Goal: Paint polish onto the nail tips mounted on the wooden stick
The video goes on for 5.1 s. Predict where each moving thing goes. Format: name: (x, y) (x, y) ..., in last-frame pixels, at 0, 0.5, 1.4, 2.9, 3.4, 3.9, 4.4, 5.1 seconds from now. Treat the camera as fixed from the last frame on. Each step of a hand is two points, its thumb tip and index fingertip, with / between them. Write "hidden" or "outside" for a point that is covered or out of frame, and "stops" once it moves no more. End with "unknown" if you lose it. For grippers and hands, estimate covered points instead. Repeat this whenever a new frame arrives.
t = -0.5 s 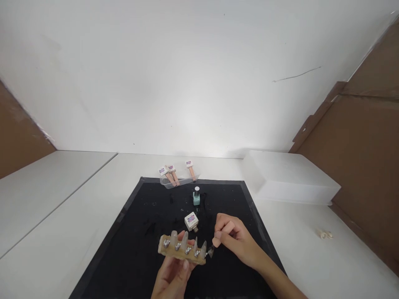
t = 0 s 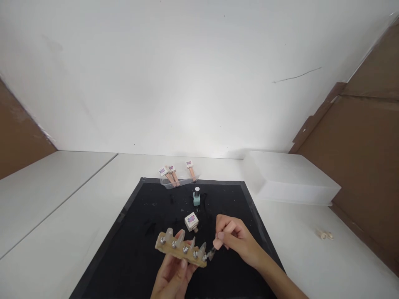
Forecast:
pink-handled nail polish brush: (221, 238) (222, 241) (223, 232) (223, 233) (224, 240) (222, 237) (225, 233) (223, 228)
left hand: (180, 252)/(180, 233) (178, 250)/(175, 229) (175, 251)/(170, 228) (175, 251)/(174, 231) (176, 251)/(170, 229) (176, 252)/(171, 230) (177, 253)/(178, 236) (178, 253)/(177, 234)
right hand: (215, 231)/(221, 245) (219, 238)/(217, 246) (219, 224)/(221, 236) (219, 225)/(220, 236) (219, 232)/(220, 243) (217, 231)/(219, 240) (220, 225)/(224, 234) (219, 222)/(221, 227)

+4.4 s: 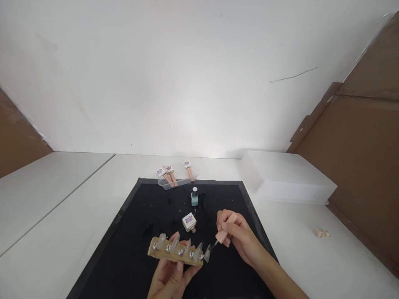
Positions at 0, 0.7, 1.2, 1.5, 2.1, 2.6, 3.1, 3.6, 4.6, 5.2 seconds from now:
left hand: (175, 253)/(176, 236) (176, 253)/(175, 234) (177, 252)/(175, 232) (174, 250)/(173, 232) (176, 244)/(176, 227) (178, 245)/(177, 227) (176, 244)/(176, 227) (176, 245)/(178, 227) (178, 246)/(177, 228) (176, 247)/(172, 231)
right hand: (219, 225)/(222, 234) (218, 221)/(219, 227) (211, 225)/(214, 233) (216, 220)/(217, 227) (222, 225)/(218, 230) (217, 235)/(212, 238) (215, 231)/(212, 236) (220, 224)/(217, 231) (216, 224)/(216, 232) (219, 224)/(220, 230)

